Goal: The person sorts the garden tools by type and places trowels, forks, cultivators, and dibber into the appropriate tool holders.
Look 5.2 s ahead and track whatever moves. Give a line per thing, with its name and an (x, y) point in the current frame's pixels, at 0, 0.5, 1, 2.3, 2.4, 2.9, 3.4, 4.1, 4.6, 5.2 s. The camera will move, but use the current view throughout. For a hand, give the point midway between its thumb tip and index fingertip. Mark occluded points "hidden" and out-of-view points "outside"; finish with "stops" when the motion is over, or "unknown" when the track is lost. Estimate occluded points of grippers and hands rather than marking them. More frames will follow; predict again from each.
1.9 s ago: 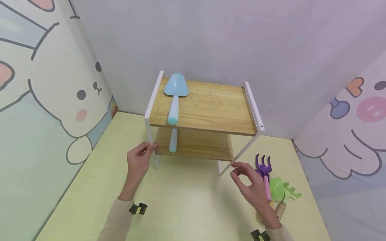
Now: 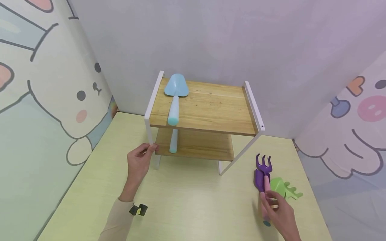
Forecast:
purple shovel with pink handle: (262, 192) (262, 192) (259, 193) (255, 196) (254, 197) (253, 195) (253, 191) (253, 191) (246, 190) (238, 185)
right hand: (266, 197) (266, 204) (263, 203) (261, 207) (262, 208) (260, 208) (260, 208) (258, 211) (255, 210) (244, 203)

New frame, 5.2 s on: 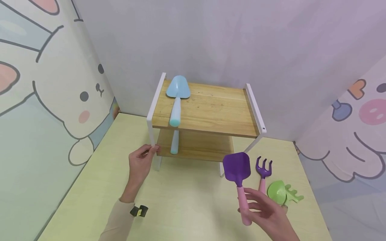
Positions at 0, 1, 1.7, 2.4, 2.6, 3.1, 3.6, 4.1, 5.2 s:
purple shovel with pink handle: (240, 187) (229, 167) (224, 143) (217, 123) (215, 119) (214, 109) (212, 106) (209, 103) (208, 102)
right hand: (245, 205) (236, 186) (232, 163) (223, 138) (220, 133) (218, 121) (215, 114) (210, 109) (208, 108)

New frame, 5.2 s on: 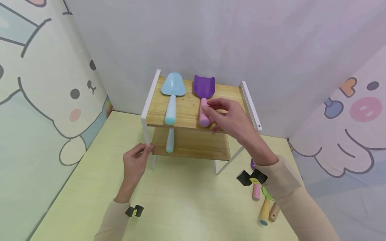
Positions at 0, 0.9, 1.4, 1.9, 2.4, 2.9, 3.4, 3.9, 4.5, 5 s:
right hand: (204, 106) (219, 129) (226, 142) (230, 152) (231, 159) (234, 165) (236, 169) (241, 171) (250, 172) (257, 175)

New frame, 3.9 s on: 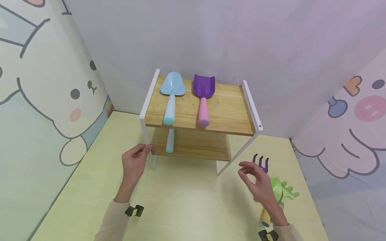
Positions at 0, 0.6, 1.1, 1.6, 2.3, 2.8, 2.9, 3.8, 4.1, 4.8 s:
purple garden fork with pink handle: (260, 174) (260, 174) (260, 174) (260, 174) (258, 176) (259, 177) (260, 177) (263, 181) (262, 180) (261, 184)
right hand: (242, 171) (251, 173) (258, 175) (263, 179) (262, 185) (263, 187) (262, 187) (264, 192) (264, 192) (264, 195)

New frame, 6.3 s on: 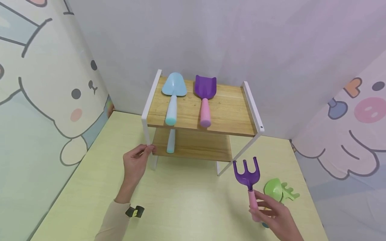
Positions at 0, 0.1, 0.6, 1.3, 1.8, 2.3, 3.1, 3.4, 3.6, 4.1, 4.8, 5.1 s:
purple garden fork with pink handle: (251, 189) (248, 189) (238, 185) (228, 176) (223, 167) (219, 158) (210, 147) (208, 143) (207, 140) (202, 136) (198, 135) (198, 134)
right hand: (254, 204) (252, 204) (243, 200) (231, 191) (225, 182) (221, 173) (211, 160) (208, 155) (205, 152) (200, 147) (195, 141) (194, 141)

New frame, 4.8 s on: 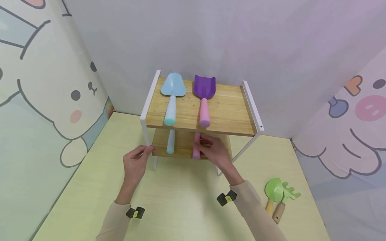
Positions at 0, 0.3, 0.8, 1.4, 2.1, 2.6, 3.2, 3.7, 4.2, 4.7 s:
right hand: (195, 142) (194, 141) (195, 140) (196, 138) (200, 143) (206, 149) (214, 157) (219, 164) (226, 171) (238, 180)

